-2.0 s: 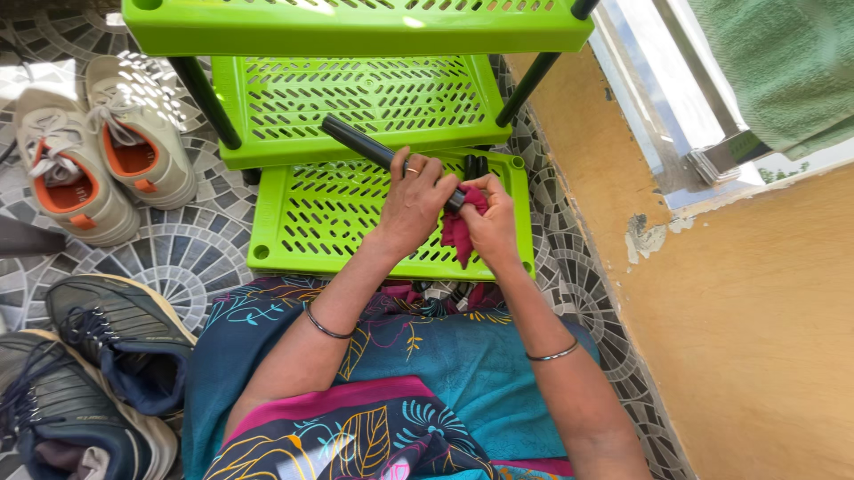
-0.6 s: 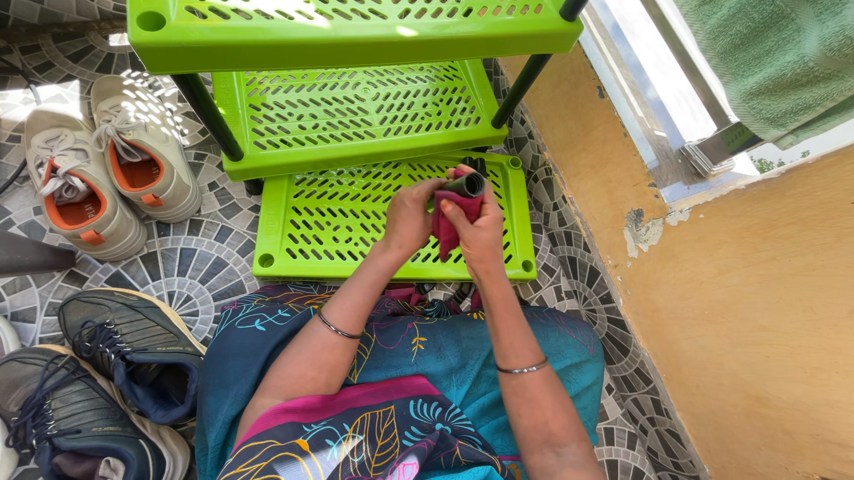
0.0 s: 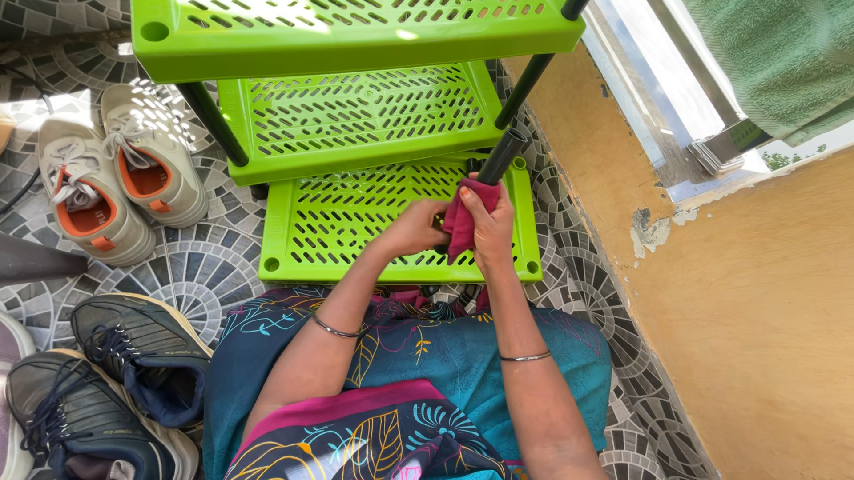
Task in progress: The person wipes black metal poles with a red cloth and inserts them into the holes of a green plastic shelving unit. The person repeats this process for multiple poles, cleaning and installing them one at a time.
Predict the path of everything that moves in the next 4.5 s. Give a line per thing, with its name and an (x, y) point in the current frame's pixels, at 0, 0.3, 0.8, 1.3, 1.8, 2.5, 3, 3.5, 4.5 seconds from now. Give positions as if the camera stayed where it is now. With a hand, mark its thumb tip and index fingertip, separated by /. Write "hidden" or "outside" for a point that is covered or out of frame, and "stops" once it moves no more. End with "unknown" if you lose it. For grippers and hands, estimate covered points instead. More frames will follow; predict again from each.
black metal pole: (483, 184) (447, 207) (421, 200) (462, 211) (454, 218) (427, 219) (420, 203) (410, 207) (429, 212)
red cloth: (466, 216) (450, 244) (476, 243) (460, 231) (445, 248) (492, 244) (448, 239) (463, 241) (444, 229)
left hand: (452, 238)/(458, 219) (453, 200)/(451, 188) (408, 165)/(404, 159) (447, 215)/(456, 196) (442, 227)/(451, 193) (429, 239)/(435, 212) (437, 234)/(441, 215) (432, 226)/(438, 205) (433, 214)/(431, 190)
right hand: (467, 190)/(476, 175) (436, 231)/(448, 213) (482, 229)/(494, 207) (444, 216)/(460, 193) (435, 232)/(442, 212) (489, 234)/(507, 218) (455, 247)/(445, 224) (458, 235)/(462, 214) (430, 227)/(438, 195)

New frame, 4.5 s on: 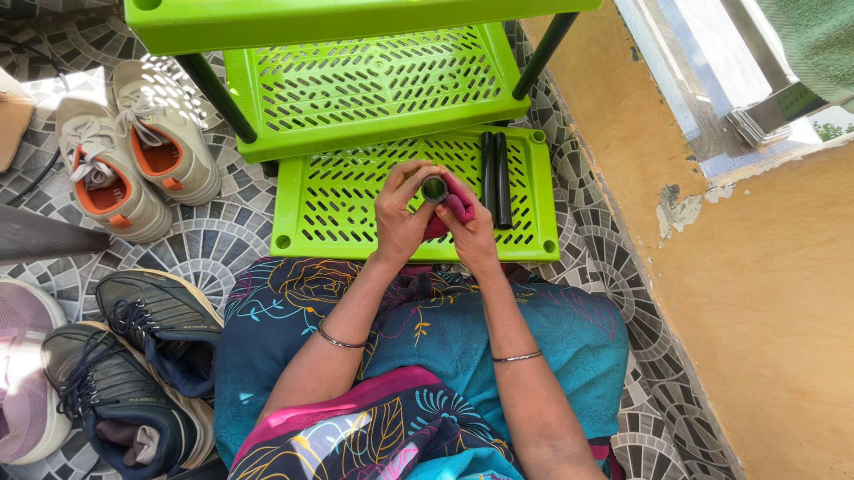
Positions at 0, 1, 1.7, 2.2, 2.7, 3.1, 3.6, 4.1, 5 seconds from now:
black metal pole: (435, 193) (410, 178) (401, 173) (394, 159) (412, 184) (400, 181) (401, 197) (410, 186) (473, 205)
red cloth: (451, 211) (485, 222) (471, 225) (477, 243) (468, 216) (469, 238) (458, 232) (515, 267) (477, 217)
left hand: (438, 195)/(435, 170) (357, 155)/(369, 152) (379, 157)/(381, 151) (416, 178)/(406, 154) (407, 193)/(418, 172) (412, 190)/(428, 177) (421, 199)/(423, 193) (424, 193)/(412, 174) (436, 207)/(445, 173)
right hand: (436, 209)/(445, 176) (484, 216)/(487, 190) (465, 225)/(459, 198) (471, 227)/(474, 213) (459, 207)/(442, 183) (461, 215)/(452, 195) (459, 213)/(448, 196) (529, 252)/(526, 233) (451, 200)/(467, 184)

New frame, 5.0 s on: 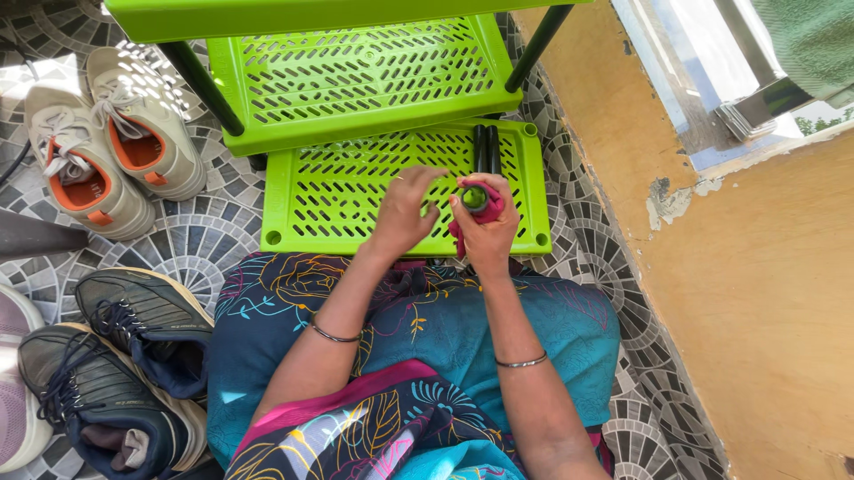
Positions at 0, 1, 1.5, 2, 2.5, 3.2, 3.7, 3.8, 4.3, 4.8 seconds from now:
black metal pole: (474, 201) (414, 175) (383, 172) (379, 168) (374, 163) (414, 184) (405, 175) (410, 188) (426, 182) (461, 191)
red cloth: (478, 213) (460, 236) (440, 222) (451, 230) (459, 249) (472, 235) (463, 239) (463, 235) (481, 215) (455, 209)
left hand: (435, 203)/(446, 169) (415, 164)/(419, 162) (362, 151)/(377, 158) (357, 148)/(374, 157) (362, 147)/(370, 151) (419, 193)/(434, 179) (417, 191)/(431, 177) (421, 208)/(435, 189) (433, 194)/(424, 172) (425, 202)/(433, 168)
right hand: (452, 196)/(468, 180) (467, 202)/(453, 208) (433, 208)/(439, 177) (441, 220)/(445, 193) (454, 227)/(456, 217) (460, 216)/(461, 193) (460, 215)/(459, 209) (469, 219)/(464, 208) (498, 200)/(498, 181) (441, 197)/(456, 184)

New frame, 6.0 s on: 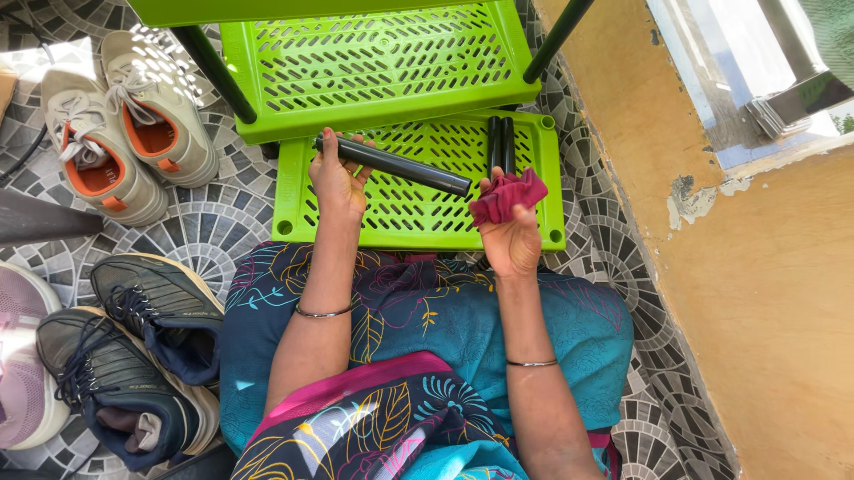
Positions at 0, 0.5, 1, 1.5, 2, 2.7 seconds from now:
black metal pole: (395, 165) (401, 172) (403, 173) (409, 164) (394, 193) (387, 179)
red cloth: (507, 197) (490, 196) (490, 195) (492, 207) (447, 249) (430, 185)
left hand: (325, 133)/(336, 138) (332, 131)/(344, 139) (337, 133)/(348, 140) (347, 129)/(359, 119) (379, 144)/(376, 154) (433, 191)/(431, 174)
right hand: (510, 206)/(517, 173) (473, 196)/(497, 172) (468, 202)/(496, 168) (482, 200)/(479, 187) (437, 242)/(435, 223) (435, 192)/(431, 166)

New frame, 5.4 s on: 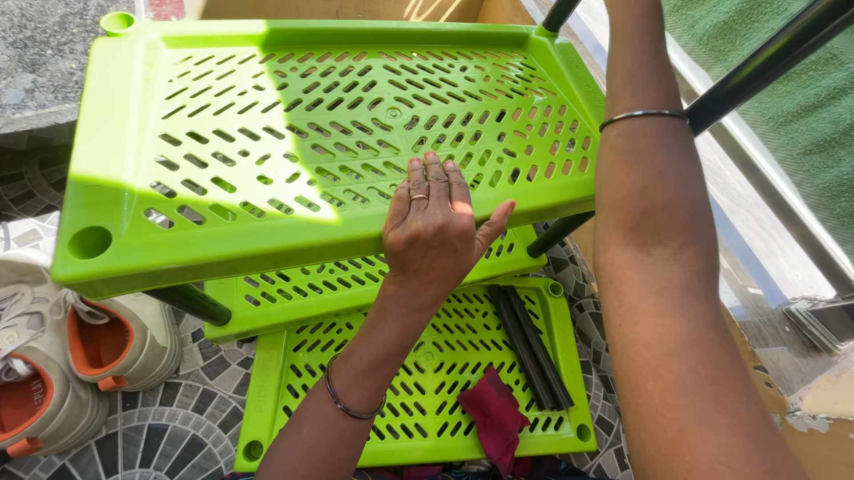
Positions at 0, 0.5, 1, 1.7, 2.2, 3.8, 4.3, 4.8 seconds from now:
black metal pole: hidden hidden outside outside outside (583, 28) (576, 46) (570, 60)
left hand: (507, 201)/(445, 164) (509, 202)/(448, 164) (518, 220)/(453, 168) (449, 238)/(466, 199) (566, 167)/(531, 114) outside/(589, 7) outside outside

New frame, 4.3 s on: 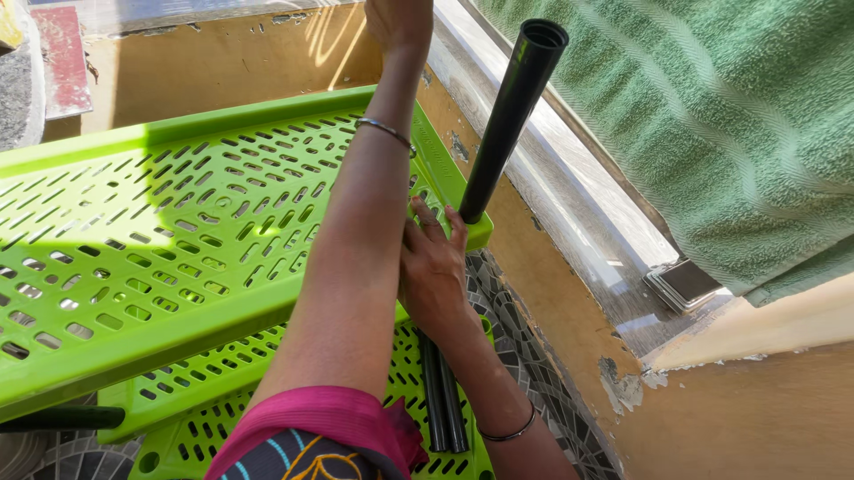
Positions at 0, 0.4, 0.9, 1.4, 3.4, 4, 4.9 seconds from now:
black metal pole: (398, 60) (398, 74) (402, 31) hidden hidden (405, 41) (405, 71)

